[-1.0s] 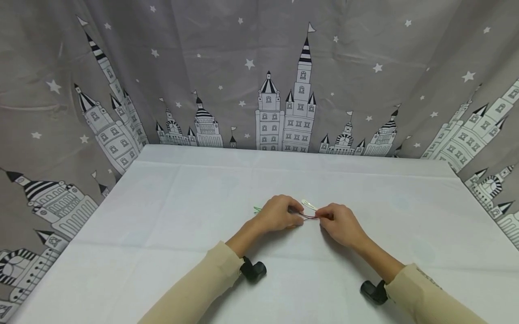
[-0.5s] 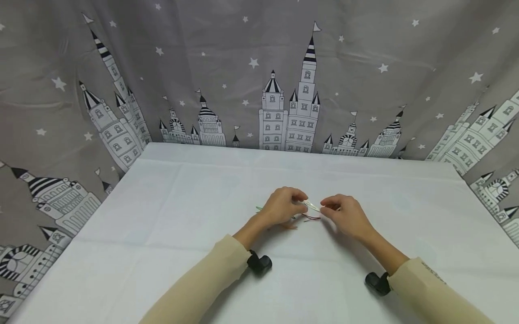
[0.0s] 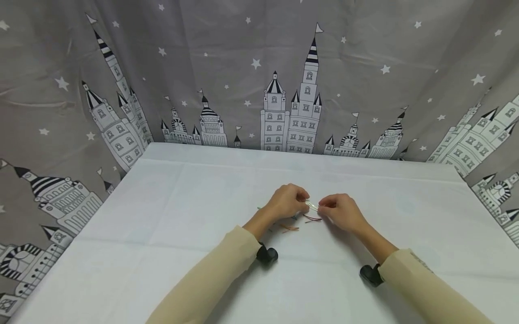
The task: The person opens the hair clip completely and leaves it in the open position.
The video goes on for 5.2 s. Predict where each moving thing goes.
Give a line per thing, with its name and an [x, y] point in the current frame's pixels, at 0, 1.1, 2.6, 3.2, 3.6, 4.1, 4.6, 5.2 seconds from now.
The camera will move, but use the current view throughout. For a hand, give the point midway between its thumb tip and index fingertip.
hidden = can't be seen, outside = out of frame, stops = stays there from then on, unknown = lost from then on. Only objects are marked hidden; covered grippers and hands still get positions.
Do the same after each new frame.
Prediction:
white hair clip: [312, 207] [314, 209] [312, 200] [303, 218] [303, 233] [303, 237] stops
left hand: [299, 202] [298, 206] [297, 200] [289, 221] [289, 235] stops
right hand: [309, 208] [311, 211] [307, 203] [296, 221] [296, 238] stops

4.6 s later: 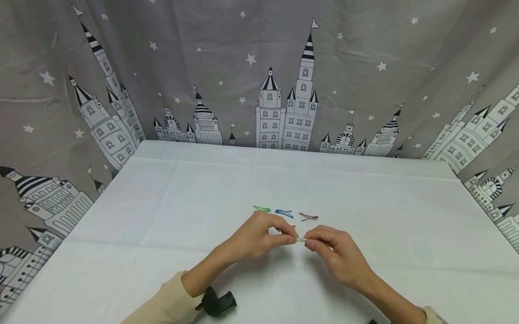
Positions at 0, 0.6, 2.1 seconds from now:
white hair clip: [301, 239] [302, 237] [309, 225]
left hand: [286, 240] [285, 238] [293, 225]
right hand: [294, 243] [295, 240] [306, 226]

